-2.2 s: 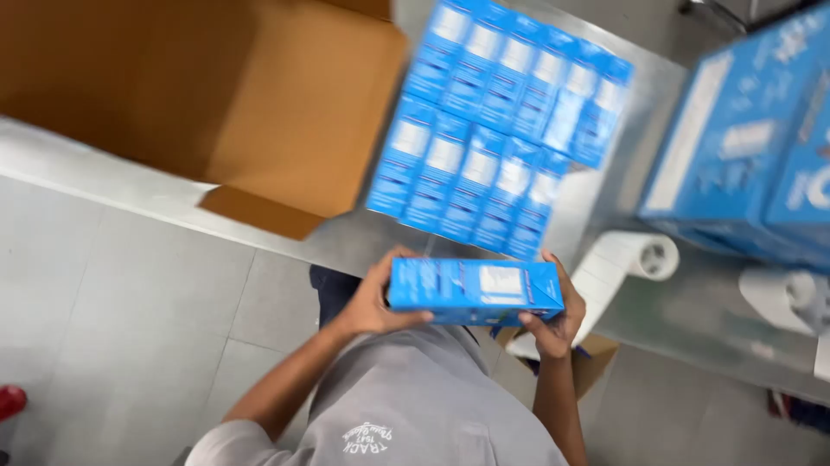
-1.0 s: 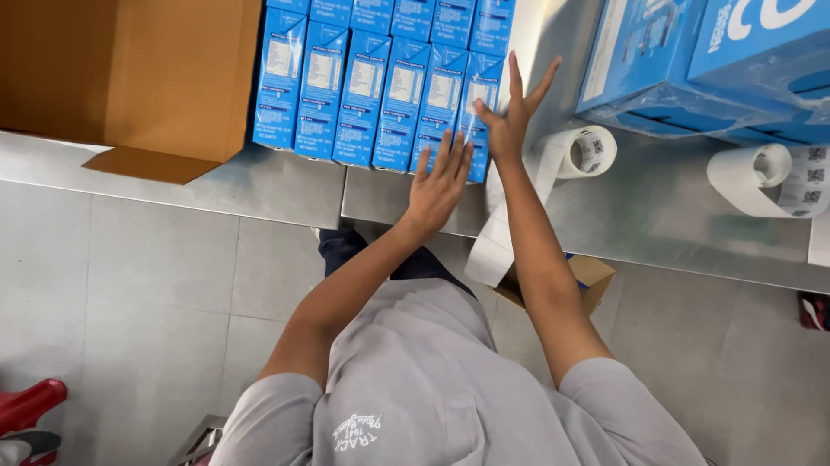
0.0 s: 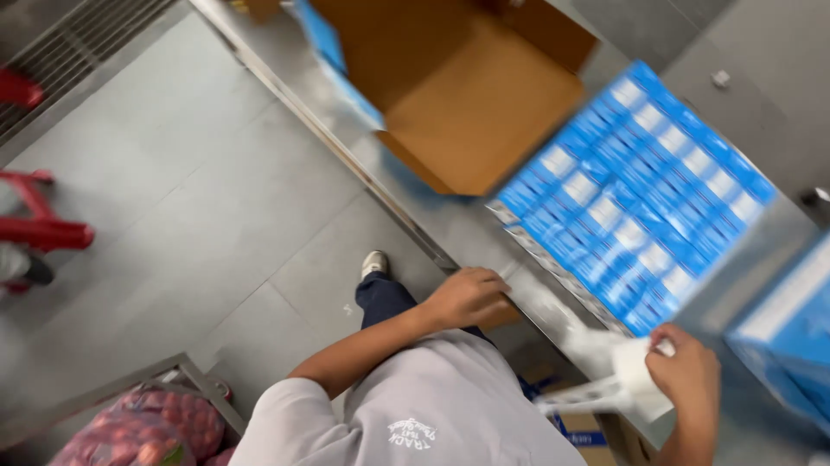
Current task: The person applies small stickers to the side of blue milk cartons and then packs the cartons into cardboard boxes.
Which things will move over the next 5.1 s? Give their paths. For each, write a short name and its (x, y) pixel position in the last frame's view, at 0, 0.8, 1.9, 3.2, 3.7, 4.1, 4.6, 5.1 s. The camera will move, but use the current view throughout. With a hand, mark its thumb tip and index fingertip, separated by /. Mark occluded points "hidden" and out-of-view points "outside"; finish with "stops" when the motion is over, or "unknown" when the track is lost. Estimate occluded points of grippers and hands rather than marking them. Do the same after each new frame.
roll of white QR stickers: (643, 375) (374, 323) (451, 141) (478, 165) (480, 159) (475, 136) (458, 121) (432, 128)
white QR sticker: hidden hidden (472, 24) (502, 47) (527, 57) (517, 72) (492, 71) (521, 90)
white QR sticker: hidden hidden hidden hidden (516, 89) (506, 107) (495, 112) (482, 118)
white QR sticker: hidden hidden hidden hidden (509, 113) (496, 125) (481, 128) (464, 131)
left hand: (503, 308)/(507, 295) (430, 222)/(486, 234) (469, 116)/(479, 96) (479, 123)/(483, 122) (506, 102)/(508, 86) (495, 102)/(501, 97) (483, 100)/(488, 92) (471, 102)/(470, 86)
right hand: (653, 354)/(654, 341) (484, 289)/(498, 287) (460, 178)/(477, 178) (493, 171)/(505, 152) (484, 172)/(483, 193) (529, 124)/(537, 121) (488, 95)/(494, 84) (533, 112)/(528, 111)

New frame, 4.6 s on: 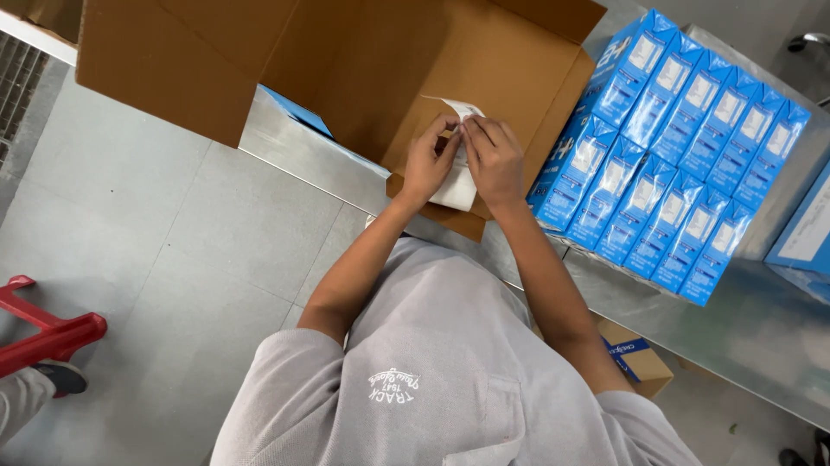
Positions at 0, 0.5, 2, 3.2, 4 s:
roll of white QR stickers: (454, 188) (430, 196) (545, 143) (545, 143) (467, 119)
white QR sticker: (464, 114) (498, 117) (619, 188) (624, 186) (591, 195)
white QR sticker: (470, 132) (461, 145) (442, 89) hidden (439, 68)
white QR sticker: (463, 155) (450, 167) (451, 109) hidden (444, 91)
left hand: (459, 133)/(462, 123) (447, 137)/(441, 120) (611, 213)/(607, 212) (606, 227)/(607, 232) (442, 126)/(430, 109)
right hand: (464, 131)/(468, 120) (511, 126)/(505, 126) (640, 178)/(642, 177) (616, 192)/(662, 166) (448, 129)/(457, 99)

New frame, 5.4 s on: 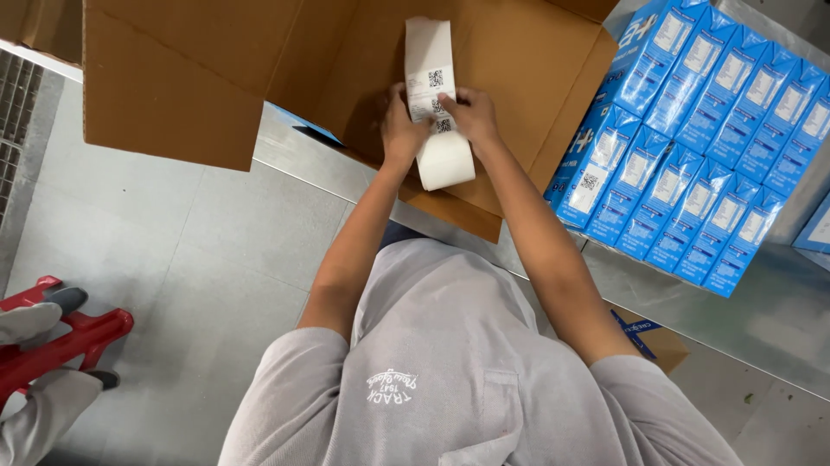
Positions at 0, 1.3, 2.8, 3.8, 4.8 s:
roll of white QR stickers: (445, 160) (436, 159) (539, 140) (539, 140) (526, 183)
white QR sticker: (429, 79) (443, 106) (690, 234) (697, 220) (691, 231)
white QR sticker: (432, 105) hidden hidden hidden (520, 135)
left hand: (433, 119)/(403, 83) (440, 109)/(442, 93) (670, 267)/(658, 252) (654, 277)/(659, 278) (488, 191)/(488, 163)
right hand: (440, 97)/(441, 96) (447, 103)/(448, 87) (689, 221)/(694, 221) (667, 232)/(704, 231) (519, 178)/(518, 168)

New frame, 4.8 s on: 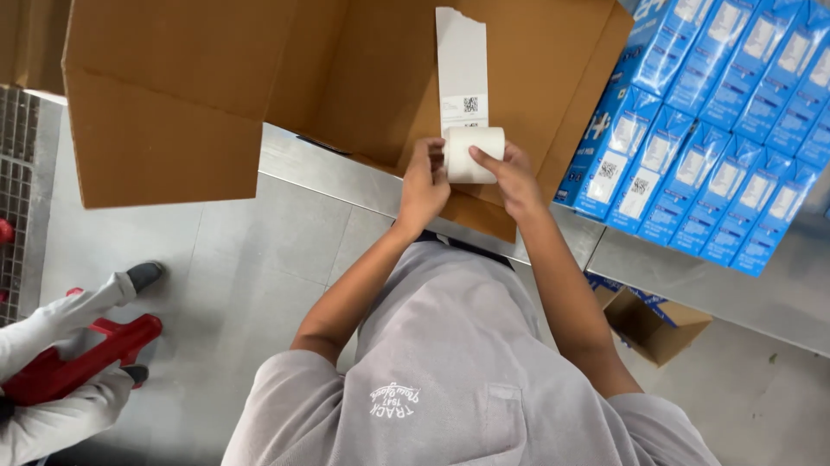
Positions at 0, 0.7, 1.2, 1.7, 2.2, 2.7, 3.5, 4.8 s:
roll of white QR stickers: (473, 154) (517, 179) (520, 188) (514, 192) (526, 178) (532, 114) (532, 114) hidden
white QR sticker: (463, 106) (498, 116) (502, 114) (500, 137) (588, 104) (602, 179) (632, 169) (670, 185)
left hand: (444, 168)/(440, 141) (490, 141)/(489, 130) (498, 138)/(497, 131) (495, 150)/(498, 139) (537, 140)/(533, 136) (629, 194)/(625, 197) (648, 189)/(646, 188) unknown
right hand: (473, 151)/(473, 141) (519, 189)/(559, 157) (513, 139)/(514, 134) (514, 141)/(513, 134) (620, 120)/(617, 118) (647, 205)/(646, 201) (679, 169)/(688, 167) (667, 197)/(696, 188)

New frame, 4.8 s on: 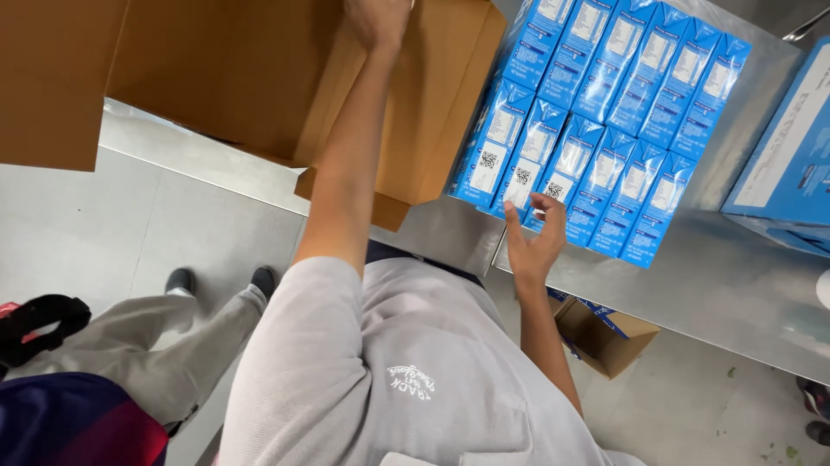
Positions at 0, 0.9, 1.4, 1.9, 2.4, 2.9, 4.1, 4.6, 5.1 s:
roll of white QR stickers: hidden (403, 191) (364, 182) (334, 162) (325, 165) (287, 157) (330, 133) stops
white QR sticker: hidden hidden (328, 127) (360, 96) (349, 84) (353, 103) (550, 221) (561, 213) (567, 208)
white QR sticker: hidden hidden (334, 151) (355, 120) (338, 138) hidden (357, 85) stops
right hand: (505, 204)/(533, 197) (420, 210)/(428, 193) (387, 160)/(412, 136) (368, 92)/(375, 76) (346, 103)/(346, 93) (363, 102)/(364, 96) (568, 215)/(563, 214) (569, 204)/(575, 203) (560, 206)/(600, 190)

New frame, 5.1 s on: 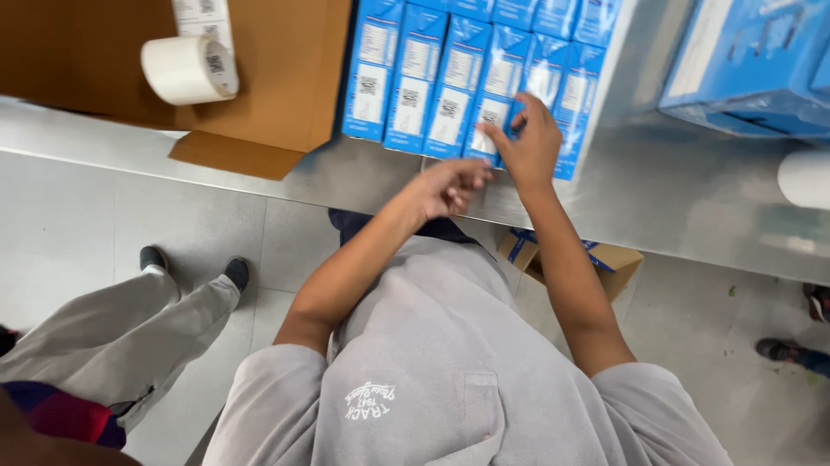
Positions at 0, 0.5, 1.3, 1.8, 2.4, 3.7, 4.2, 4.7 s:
roll of white QR stickers: (189, 70) (204, 78) (234, 108) (227, 116) (214, 124) outside hidden hidden
white QR sticker: (489, 126) (480, 126) (463, 128) stops
white QR sticker: (200, 6) (196, 17) (210, 32) (211, 38) (184, 39) (398, 145) (499, 134) (500, 135)
left hand: (479, 160)/(476, 168) (206, 49)/(160, 46) (249, 70)/(213, 31) (237, 74)/(208, 51) (231, 79)/(223, 69) (395, 154)/(397, 154) (488, 156)/(488, 154) (492, 160)/(494, 152)
right hand: (481, 125)/(519, 98) (437, 137)/(473, 103) (243, 35)/(262, 10) (223, 4)/outside (221, 75)/(215, 62) (440, 136)/(425, 141) (502, 123)/(514, 120) (499, 112)/(545, 92)

